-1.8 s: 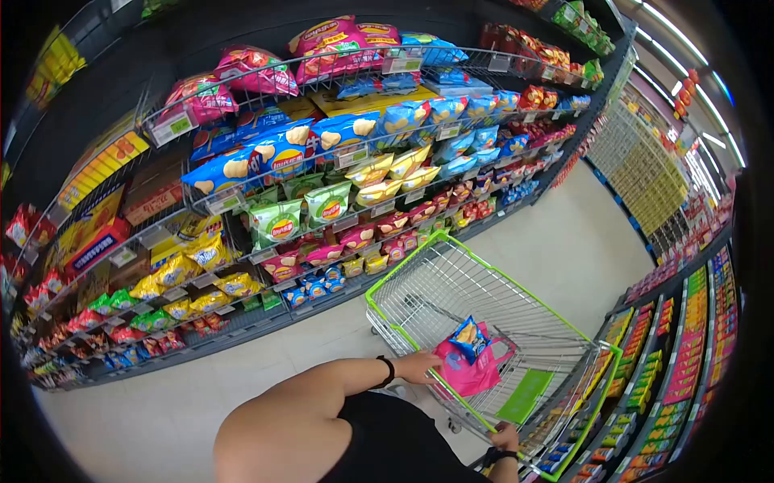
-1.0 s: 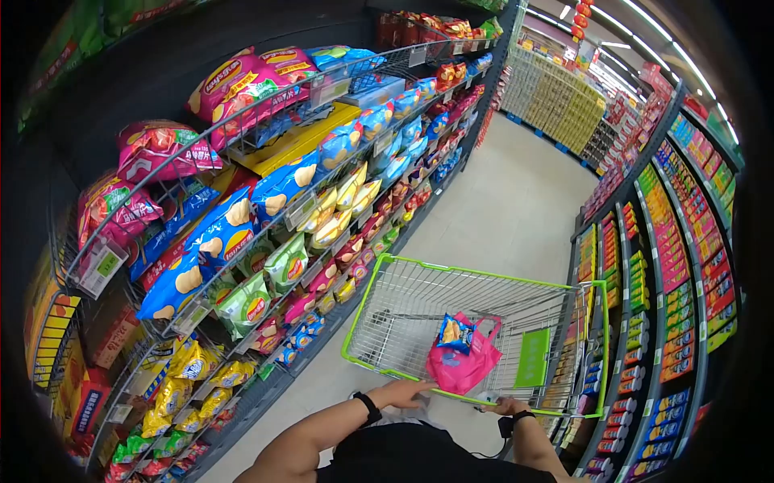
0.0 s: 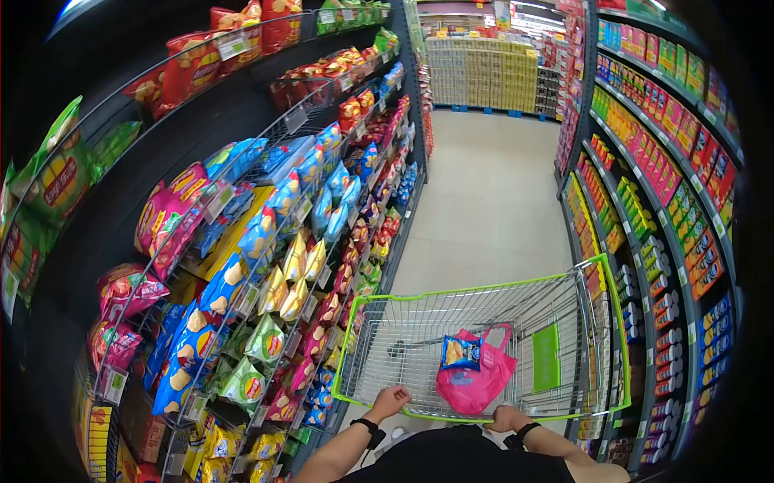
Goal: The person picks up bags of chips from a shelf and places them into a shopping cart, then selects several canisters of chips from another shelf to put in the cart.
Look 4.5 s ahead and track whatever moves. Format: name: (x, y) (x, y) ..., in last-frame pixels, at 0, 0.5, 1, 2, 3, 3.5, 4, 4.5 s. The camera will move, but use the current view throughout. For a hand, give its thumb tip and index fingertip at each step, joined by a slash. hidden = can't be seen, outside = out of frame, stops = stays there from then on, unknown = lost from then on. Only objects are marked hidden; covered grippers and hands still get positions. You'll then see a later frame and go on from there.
green-trimmed wire shopping cart: (484, 350) (497, 334) (510, 315) (495, 242) (508, 183) (521, 161) (520, 151) (520, 135)
left hand: (411, 397)/(407, 397) (428, 384)/(421, 383) (443, 363)/(433, 363) (456, 270)/(445, 272) (498, 210)/(485, 219) (514, 199)/(509, 202) (506, 188)/(503, 189) (508, 166)/(506, 167)
right hand: (484, 428)/(497, 421) (491, 410)/(496, 404) (505, 380)/(510, 373) (507, 293)/(511, 291) (536, 212)/(537, 211) (543, 180)/(546, 179) (540, 162)/(540, 162) (537, 148)/(536, 147)

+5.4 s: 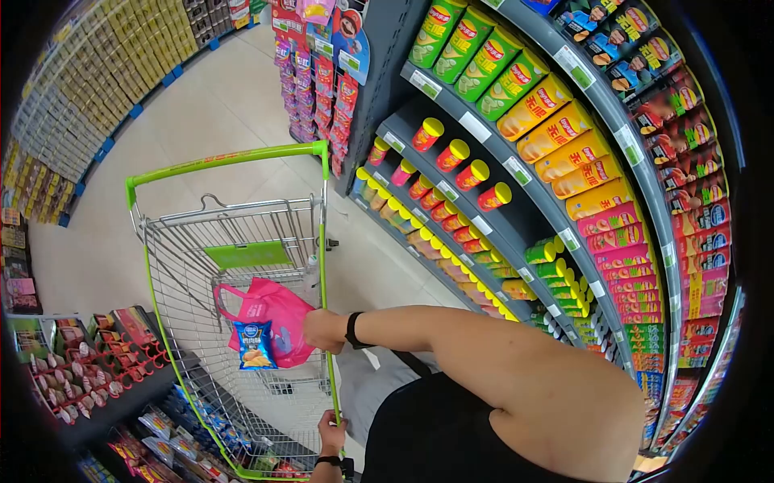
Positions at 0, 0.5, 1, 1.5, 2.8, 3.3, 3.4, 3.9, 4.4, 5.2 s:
green-trimmed wire shopping cart: (248, 308) (230, 326) (213, 331) (217, 352) (270, 365) (312, 365) (325, 368) (367, 385) (394, 379) (377, 372)
green Lay's chip canister: (462, 46) (462, 46) (462, 46) (462, 46) (462, 46) (462, 46) (462, 46) (462, 46) (462, 46) (445, 23)
left hand: (345, 421)/(339, 415) (335, 419)/(330, 415) (327, 410)/(320, 403) (336, 394)/(329, 397) (353, 293)/(353, 310) (351, 261)/(357, 280) (355, 262)/(363, 280) (367, 297)/(380, 306) (362, 297)/(393, 305) (442, 18)/outside
right hand: (333, 339)/(327, 339) (308, 343)/(303, 342) (287, 341)/(282, 338) (285, 333)/(274, 331) (277, 277)/(271, 283) (270, 266)/(260, 272) (268, 271)/(261, 279) (289, 333)/(288, 340) (310, 365)/(309, 368) (309, 362)/(308, 362)

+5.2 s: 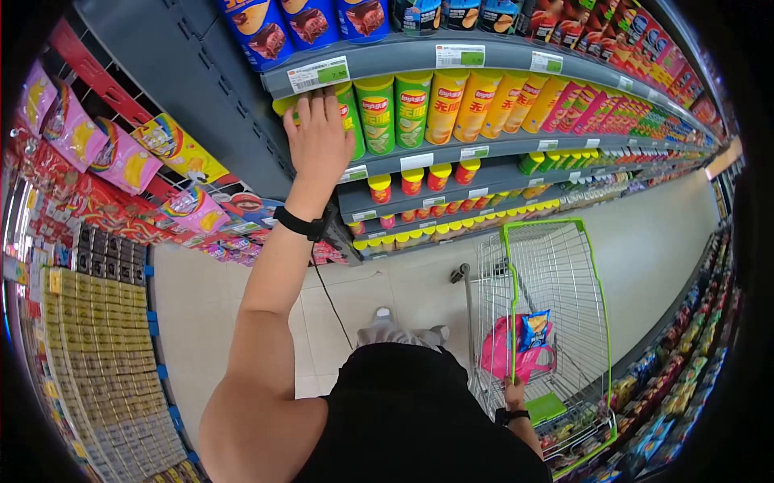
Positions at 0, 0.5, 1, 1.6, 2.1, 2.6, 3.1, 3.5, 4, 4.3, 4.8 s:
green Lay's chip canister: (340, 118) (344, 121) (366, 217) (458, 280) (475, 285) (488, 286) (456, 264) (440, 270) (415, 275) (424, 284) (545, 239)
left hand: (348, 131)/(333, 86) (359, 143)/(345, 111) (392, 232)/(350, 206) (461, 230)/(448, 217) (472, 273)/(473, 250) (464, 265)/(489, 267) (463, 270)/(456, 241) (443, 284)/(447, 248) (432, 304)/(433, 264) (430, 316)/(438, 279) (436, 264)/(434, 254)
right hand: (505, 376)/(504, 377) (498, 379)/(497, 380) (493, 385)/(495, 380) (465, 309)/(463, 271) (489, 293)/(453, 292) (513, 302)/(459, 310) (439, 308)/(443, 288) (436, 317)/(427, 294) (462, 282)/(475, 236) (454, 293)/(466, 251) (560, 258)/(578, 238)

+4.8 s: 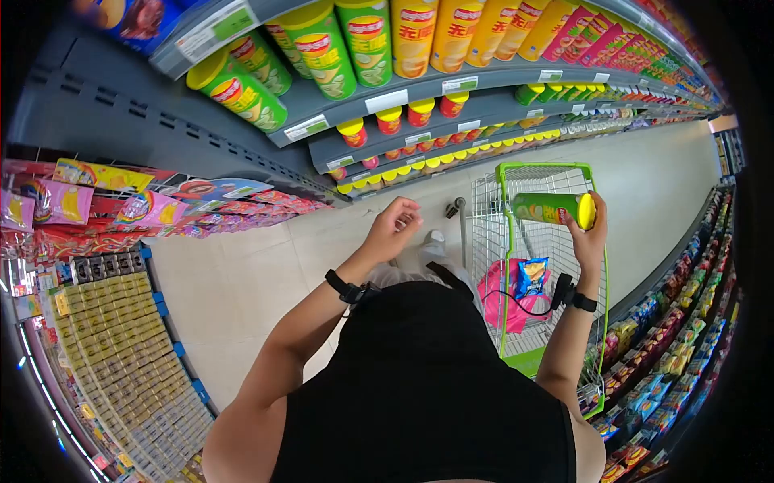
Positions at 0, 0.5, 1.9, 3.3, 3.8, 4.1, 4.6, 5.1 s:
green Lay's chip canister: (554, 209) (525, 196) (499, 197) stops
green Lay's chip canister: (322, 52) (322, 52) (322, 52) (398, 207) (421, 212) (435, 216) (478, 222) (513, 217)
left hand: (420, 221)/(417, 210) (450, 225)/(446, 215) (365, 177)/(351, 161) (395, 218)/(395, 189) (411, 252)/(405, 207) (423, 244)/(422, 219) (460, 248)/(463, 213) (487, 245)/(495, 203)
right hand: (567, 214)/(589, 192) (524, 201)/(541, 193) (507, 203)/(514, 197) (431, 200)/(427, 153) (431, 191)/(446, 162) (463, 190)/(474, 183) (501, 204)/(508, 189) (543, 224)/(551, 191)

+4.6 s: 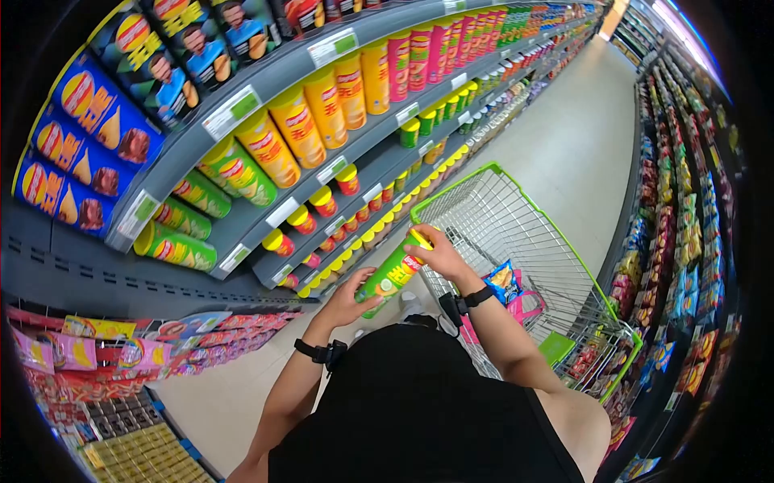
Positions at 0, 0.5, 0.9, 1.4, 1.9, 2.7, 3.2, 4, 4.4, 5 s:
green Lay's chip canister: (394, 273) (420, 253) (481, 202) (454, 214) (441, 227) (445, 232) (441, 227) (444, 227) stops
left hand: (385, 301)/(377, 272) (408, 287)/(400, 250) (414, 268)/(410, 249) (407, 271)/(400, 259) (394, 282)/(386, 272) (386, 300)/(378, 290) (381, 302)/(374, 293) (383, 300)/(376, 291) (383, 301)/(376, 290) (270, 213)/(241, 208)
right hand: (404, 248)/(410, 231) (447, 244)/(442, 213) (484, 198)/(496, 181) (454, 220)/(462, 203) (445, 236)/(444, 213) (435, 238)/(447, 222) (431, 231)/(444, 218) (435, 235)/(447, 211) (436, 234)/(452, 214) (459, 225)/(475, 211)

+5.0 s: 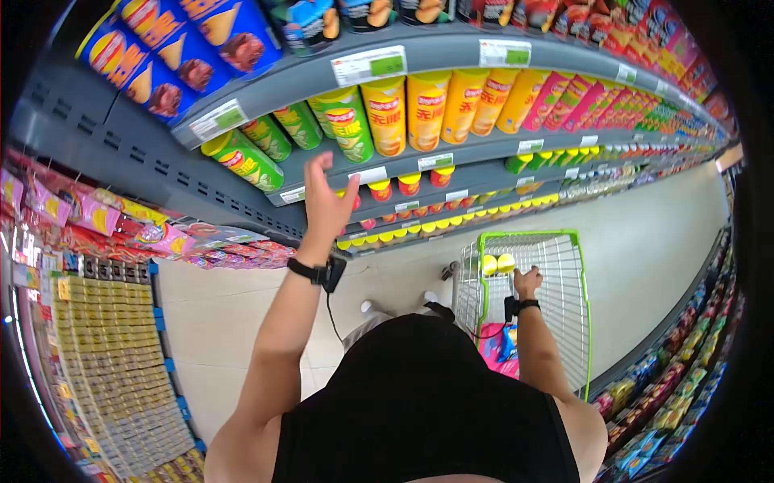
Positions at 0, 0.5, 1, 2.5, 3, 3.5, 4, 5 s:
green Lay's chip canister: (346, 124) (346, 122) (340, 249) (402, 268) (504, 271) (549, 278) (506, 295) (493, 284)
left hand: (359, 177)/(332, 158) (353, 149)/(322, 123) (339, 289)/(320, 245) (369, 303)/(370, 276) (448, 306)/(452, 275) (473, 313)/(480, 291) (469, 315)/(477, 296) (433, 310)/(435, 291)
right hand: (514, 270)/(535, 266) (508, 281)/(522, 273) (412, 255)/(410, 241) (457, 235)/(433, 222) (550, 258)/(541, 248) (549, 274)/(563, 278) (499, 298)/(516, 293) (484, 287)/(502, 281)

